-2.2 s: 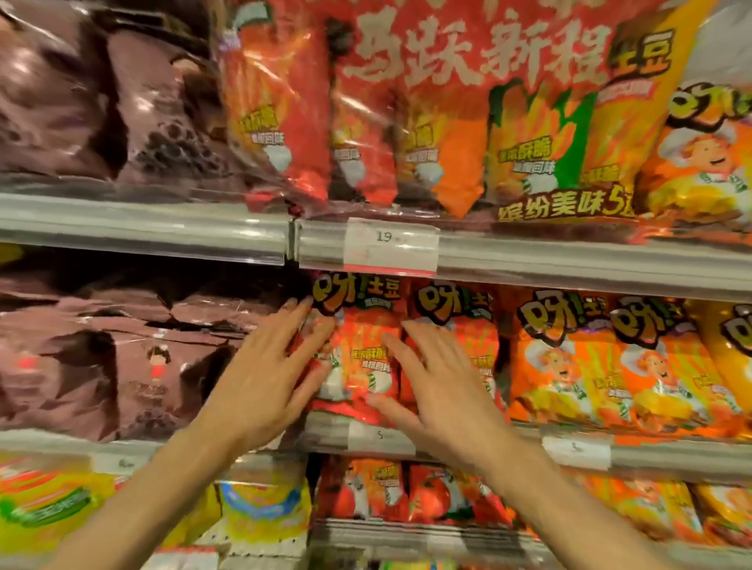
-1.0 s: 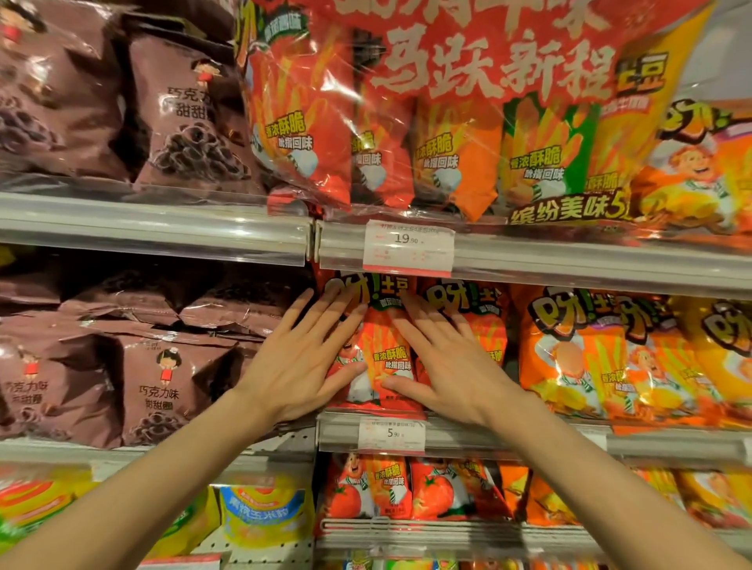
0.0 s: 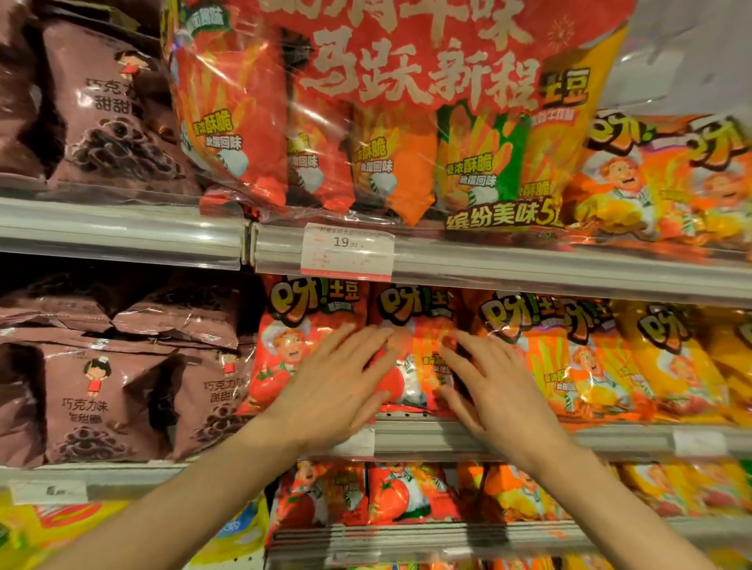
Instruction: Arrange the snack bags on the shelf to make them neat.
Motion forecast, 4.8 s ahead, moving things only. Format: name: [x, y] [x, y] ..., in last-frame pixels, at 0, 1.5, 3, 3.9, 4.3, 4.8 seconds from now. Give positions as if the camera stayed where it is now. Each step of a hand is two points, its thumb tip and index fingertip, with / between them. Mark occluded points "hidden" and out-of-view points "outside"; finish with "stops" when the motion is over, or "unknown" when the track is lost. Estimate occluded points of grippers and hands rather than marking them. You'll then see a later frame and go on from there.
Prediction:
red tomato potato-stick bag: [414, 349] [418, 349] [414, 353] [392, 353] stops
orange potato-stick bag: [523, 350] [523, 350] [523, 350] [501, 355] [503, 355] [493, 357]
left hand: [385, 393]/[394, 344] [416, 383]/[413, 327] [391, 367]/[383, 328] [520, 380]/[506, 348] [522, 359]/[502, 326] [519, 360]/[486, 322]
right hand: [444, 385]/[445, 349] [435, 394]/[440, 316] [441, 368]/[458, 326] [560, 390]/[553, 333] [561, 372]/[551, 321] [532, 368]/[527, 323]

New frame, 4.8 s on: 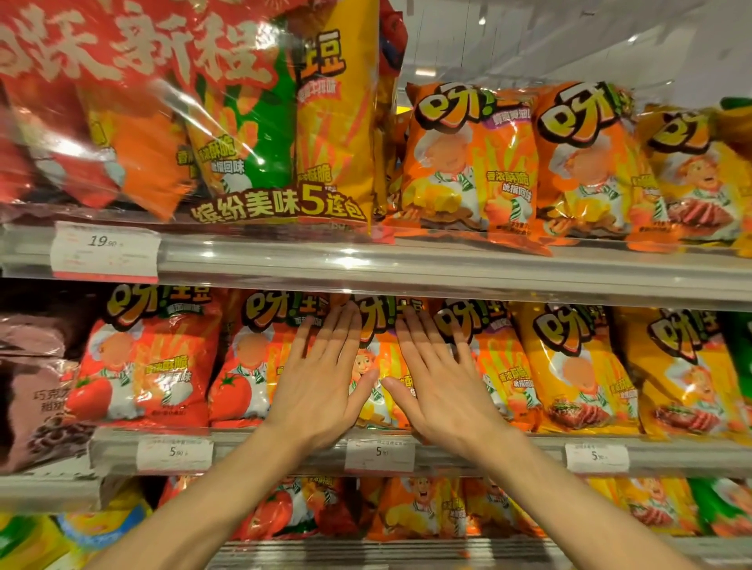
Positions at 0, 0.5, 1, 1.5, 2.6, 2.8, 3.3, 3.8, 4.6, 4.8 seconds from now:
left hand: [374, 366]/[356, 324] [420, 387]/[412, 342] [432, 370]/[416, 328] [416, 365]/[402, 320] [538, 412]/[500, 349] [617, 423]/[559, 366] [646, 385]/[610, 344] [631, 368]/[592, 326] [621, 369]/[583, 332] [588, 347]/[552, 326]
right hand: [385, 375]/[399, 324] [451, 362]/[458, 325] [456, 370]/[470, 327] [451, 366]/[467, 324] [622, 409]/[657, 352] [744, 408]/[748, 355] outside [670, 369]/[659, 325] [685, 362]/[674, 334] [657, 388]/[644, 334]

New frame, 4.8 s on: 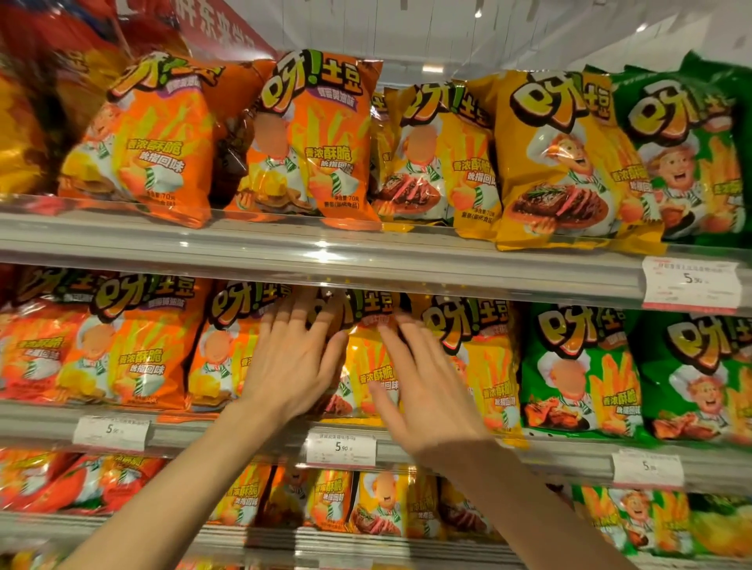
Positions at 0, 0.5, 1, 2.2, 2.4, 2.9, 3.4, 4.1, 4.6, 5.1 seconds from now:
yellow steak potato-stick bag: [364, 355] [357, 353] [359, 354] [345, 356] stops
left hand: [338, 332]/[324, 311] [338, 331]/[330, 298] [340, 335]/[327, 296] [391, 367]/[374, 327] [398, 374]/[379, 320] [428, 453]/[405, 390] [623, 444]/[566, 371] [635, 381]/[609, 331] [634, 382]/[605, 327] [636, 368]/[607, 315]
right hand: [371, 376]/[383, 320] [329, 385]/[373, 314] [340, 374]/[377, 311] [415, 361]/[441, 320] [437, 368]/[465, 323] [506, 458]/[537, 415] [692, 442]/[692, 390] [686, 381]/[689, 328] [667, 386]/[679, 325] [677, 370]/[699, 315]

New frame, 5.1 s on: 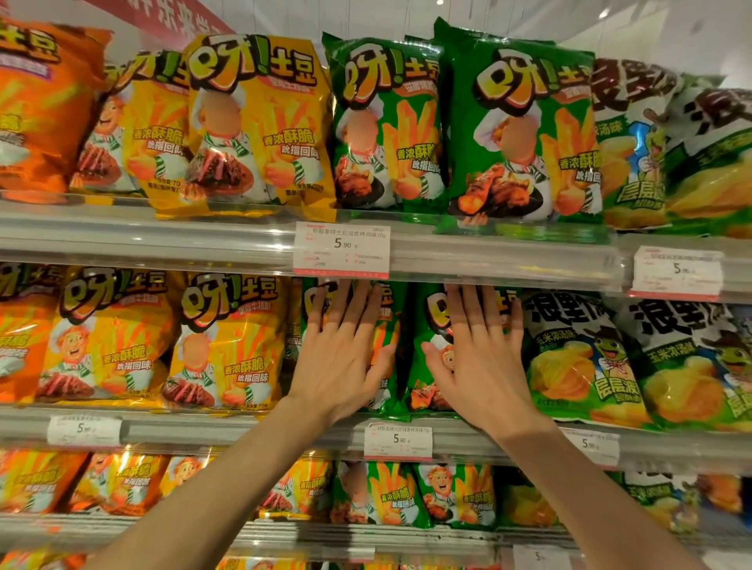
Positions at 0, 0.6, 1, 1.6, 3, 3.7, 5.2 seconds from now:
green and white corn chip bag: [687, 364] [687, 364] [687, 364] [687, 364] [692, 366] [695, 365] [720, 364]
left hand: [388, 341]/[371, 290] [387, 339]/[374, 290] [372, 352]/[357, 304] [369, 375]/[352, 321] [634, 368]/[596, 330] [636, 372]/[595, 333] [594, 358]/[564, 316]
right hand: [430, 342]/[458, 288] [425, 340]/[454, 288] [444, 350]/[488, 304] [448, 376]/[501, 326] [681, 363]/[682, 324] [683, 363]/[681, 322] [593, 321]/[605, 285]

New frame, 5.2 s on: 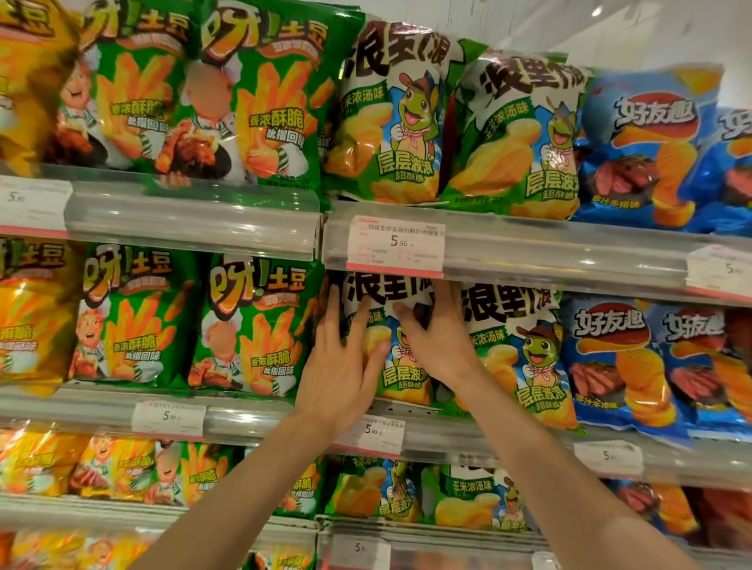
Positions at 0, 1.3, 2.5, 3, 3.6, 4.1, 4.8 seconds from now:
green and white corn chip bag: [511, 353] [505, 352] [492, 347] [491, 349] [492, 347] [488, 346] [497, 346]
left hand: [385, 341]/[366, 297] [420, 355]/[414, 310] [415, 353]/[411, 309] [421, 361]/[413, 313] [419, 362]/[410, 314] [413, 357]/[398, 311] [545, 375]/[540, 331]
right hand: [394, 303]/[420, 268] [478, 364]/[525, 315] [455, 350]/[477, 301] [450, 358]/[470, 310] [458, 357]/[485, 311] [469, 352]/[506, 310] [603, 371]/[600, 331]

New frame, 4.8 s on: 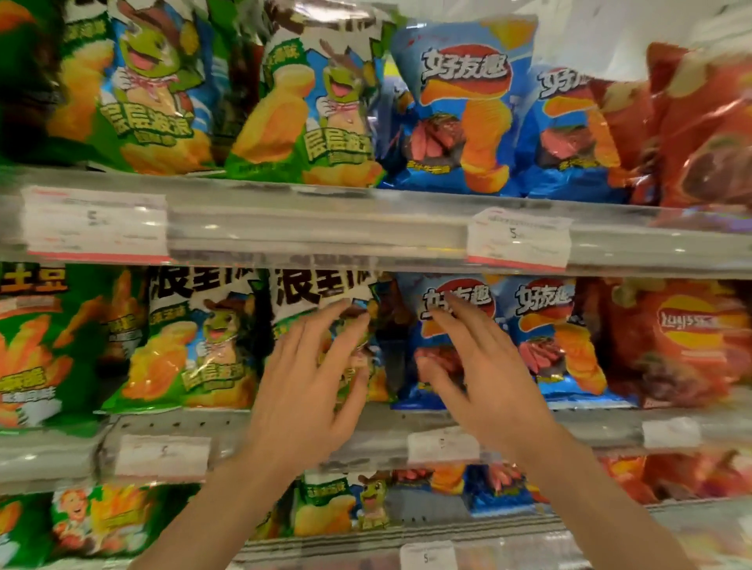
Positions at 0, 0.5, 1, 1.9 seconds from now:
blue potato chip bag: [452, 341] [476, 346] [460, 342] [457, 345]
left hand: [362, 366]/[359, 318] [494, 353]/[467, 303] [480, 351]/[449, 303] [495, 347]/[474, 296]
right hand: [425, 356]/[432, 311] [518, 373]/[512, 322] [492, 377]/[488, 320] [530, 354]/[529, 308]

